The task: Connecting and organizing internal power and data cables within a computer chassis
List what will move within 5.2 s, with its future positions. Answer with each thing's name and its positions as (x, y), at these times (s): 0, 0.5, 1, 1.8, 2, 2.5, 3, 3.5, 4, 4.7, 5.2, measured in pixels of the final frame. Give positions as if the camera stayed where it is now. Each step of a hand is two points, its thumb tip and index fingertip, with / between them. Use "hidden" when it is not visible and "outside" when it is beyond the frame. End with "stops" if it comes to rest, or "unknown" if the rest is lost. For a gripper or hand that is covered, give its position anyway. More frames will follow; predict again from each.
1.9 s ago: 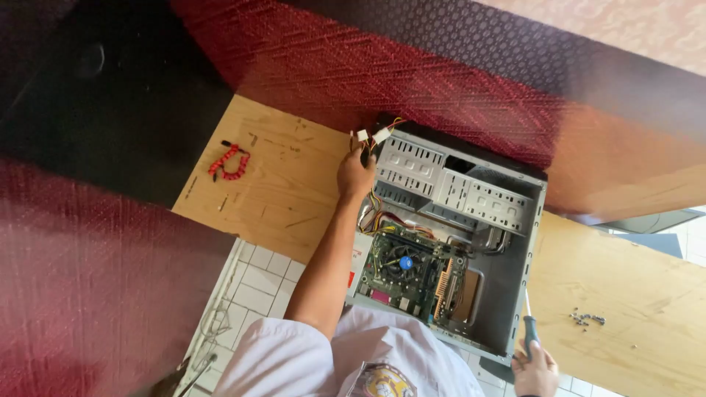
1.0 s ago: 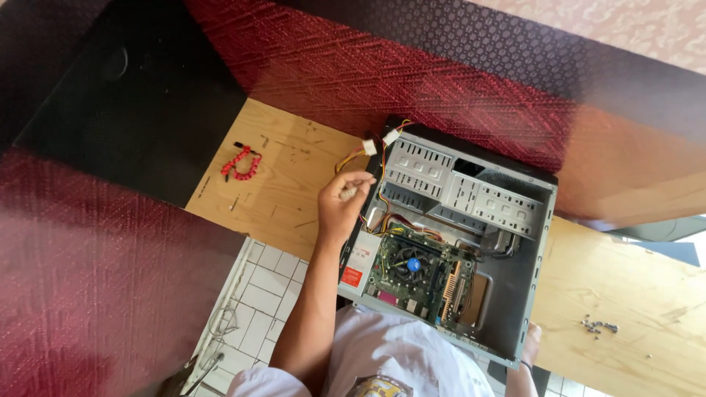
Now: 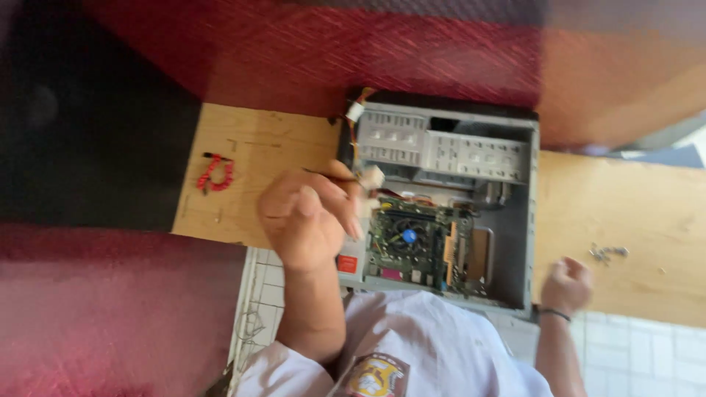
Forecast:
multicolored power cable with white connectors: (351, 180) (444, 230) (525, 249) (322, 187) stops
multicolored power cable with black SATA connectors: (355, 111) (355, 111) (355, 111) (352, 110) (353, 113) (381, 120) (393, 151) (431, 245) (491, 239) (457, 254) (480, 252)
left hand: (305, 198)/(348, 214) (407, 264)/(459, 277) (401, 249)/(441, 209) (248, 191)/(249, 197) (266, 219)/(263, 218) (376, 113)/(381, 125) (389, 150)/(390, 169) (429, 229)/(423, 261) (470, 203)/(477, 230) (478, 204)/(488, 200) (493, 230)/(494, 224)
right hand: (563, 263)/(566, 259) (499, 272)/(487, 216) (593, 274)/(601, 249) (341, 157)/(357, 147) (348, 154)/(356, 152) (381, 161)/(384, 159) (384, 205)/(384, 203) (488, 196)/(477, 190) (590, 249)/(580, 230) (491, 237)/(484, 228) (503, 230)/(505, 215)

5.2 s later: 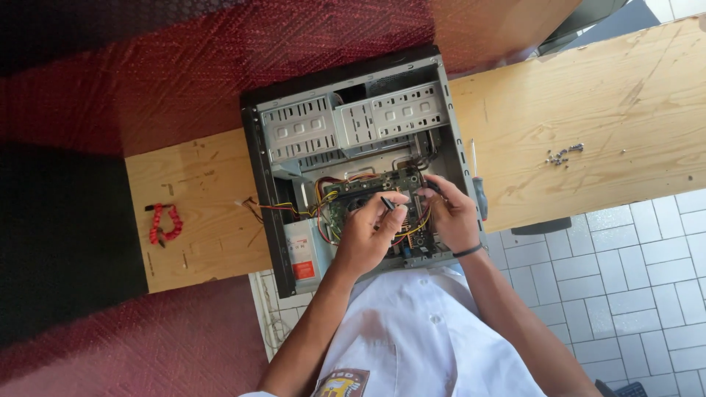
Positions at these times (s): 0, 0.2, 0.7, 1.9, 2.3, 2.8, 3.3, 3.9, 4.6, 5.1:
multicolored power cable with black SATA connectors: (395, 237) (393, 235) (404, 231) (404, 214) stops
left hand: (400, 211)/(404, 201) (402, 209)/(403, 198) (407, 217)/(409, 211) (411, 220)/(413, 228) (413, 217)/(415, 228) (412, 218)/(413, 228) (408, 216)/(407, 231) stops
right hand: (432, 192)/(428, 176) (431, 190)/(429, 174) (426, 181)/(430, 177) (421, 171)/(423, 169) (418, 170)/(422, 167) (419, 170)/(422, 167) (425, 169)/(424, 166) (423, 169)/(424, 166) (429, 170)/(432, 169) (432, 164)/(435, 162)

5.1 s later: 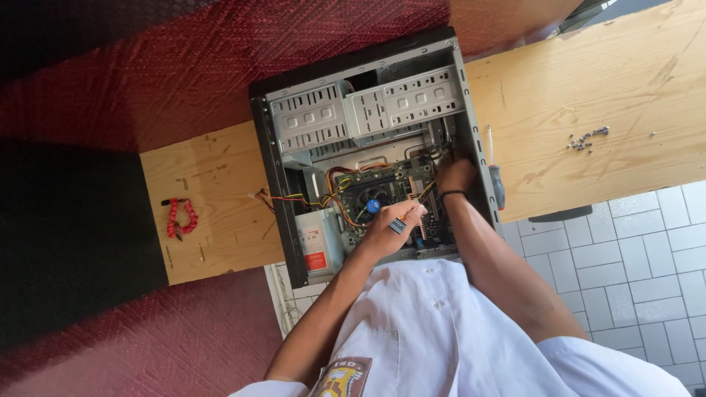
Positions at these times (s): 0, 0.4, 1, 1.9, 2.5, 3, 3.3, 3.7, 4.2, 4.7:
multicolored power cable with black SATA connectors: (418, 203) (416, 202) (414, 202) (414, 204) (413, 206) (412, 208) (410, 205) (426, 200) (432, 198) (413, 209)
left hand: (422, 205)/(422, 220) (422, 208)/(422, 222) (427, 213)/(427, 227) (419, 217)/(419, 230) (406, 233)/(408, 233) (411, 250)/(409, 245) (400, 225)/(401, 225) (440, 204)/(437, 193) (432, 206)/(431, 194) (402, 224)/(401, 211)
right hand: (447, 152)/(450, 150) (449, 154)/(449, 153) (447, 154)/(449, 145) (449, 157)/(447, 161) (448, 156)/(449, 164) (449, 153)/(454, 151) (428, 191)/(441, 172) (429, 212)/(434, 194) (454, 188)/(447, 186) (445, 187)/(440, 188)

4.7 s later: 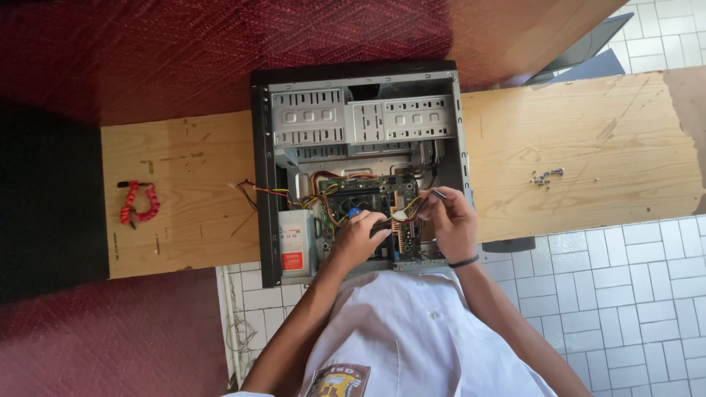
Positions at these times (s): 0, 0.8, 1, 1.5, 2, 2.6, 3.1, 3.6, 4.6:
multicolored power cable with black SATA connectors: (399, 216) (395, 199) (395, 196) (395, 195) (395, 195) (396, 197) (397, 199) (386, 184) (378, 167)
left hand: (386, 231)/(385, 219) (379, 204)/(375, 203) (374, 198)/(372, 198) (375, 196)/(370, 198) (374, 196)/(369, 201) (375, 197)/(370, 202) (376, 201)/(372, 203) (367, 182)/(364, 184) (333, 149)/(328, 153)
right hand: (435, 196)/(430, 197) (421, 179)/(424, 179) (423, 179)/(425, 180) (422, 181)/(424, 183) (421, 178)/(422, 181) (424, 178)/(422, 180) (420, 175)/(422, 178) (396, 193)/(402, 171) (397, 192)/(394, 177)

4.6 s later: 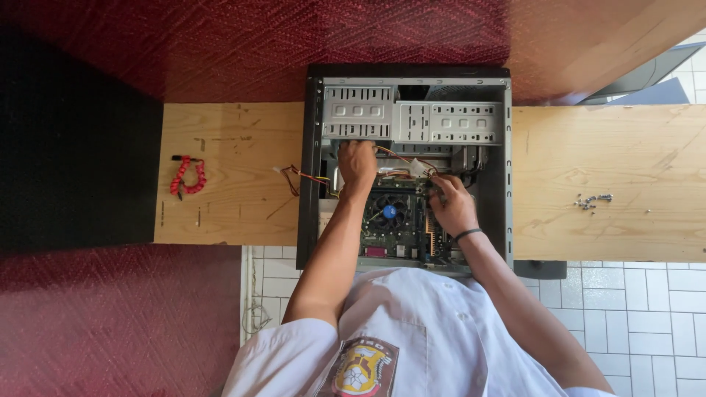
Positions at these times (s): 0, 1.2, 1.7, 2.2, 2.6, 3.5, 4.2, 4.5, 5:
multicolored power cable with black SATA connectors: (417, 168) (416, 162) (410, 166) (409, 157) stops
left hand: (375, 145)/(369, 149) (368, 156)/(367, 164) (381, 156)/(374, 167) (387, 160)/(376, 156) (396, 183)/(388, 175) (382, 229)/(380, 227) stops
right hand: (433, 194)/(432, 179) (429, 171)/(424, 162) (427, 173)/(431, 179) (428, 169)/(426, 174) (409, 170)/(417, 171) (398, 173)/(411, 172) (396, 180)/(414, 172) (395, 171)/(416, 167) (397, 171)/(412, 166)

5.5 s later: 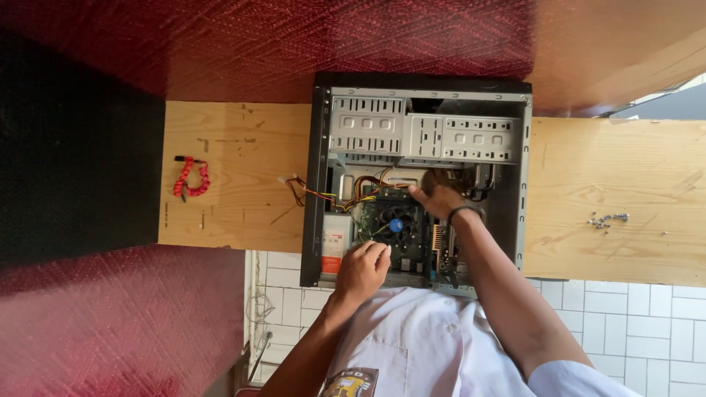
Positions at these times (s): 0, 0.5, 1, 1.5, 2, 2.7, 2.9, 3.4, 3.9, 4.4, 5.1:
multicolored power cable with black SATA connectors: (417, 170) (418, 169) (406, 172) (401, 171) (410, 170) (420, 171) (443, 175) (446, 170) (445, 168) (448, 169) (449, 174)
left hand: (388, 250)/(387, 252) (388, 250)/(386, 251) (390, 250)/(388, 252) (387, 251)/(387, 250) (398, 230)/(398, 225) (419, 196)/(416, 192) (455, 202)/(459, 186) (449, 180)/(439, 193) (448, 185)/(440, 192) (453, 191)/(454, 178) (446, 197)/(444, 202)
right hand: (410, 197)/(429, 187) (413, 196)/(432, 187) (398, 181)/(406, 175) (369, 188)/(386, 178) (473, 214)/(468, 206) (512, 234)/(523, 222) (512, 232)/(522, 222) (507, 233)/(521, 223) stops

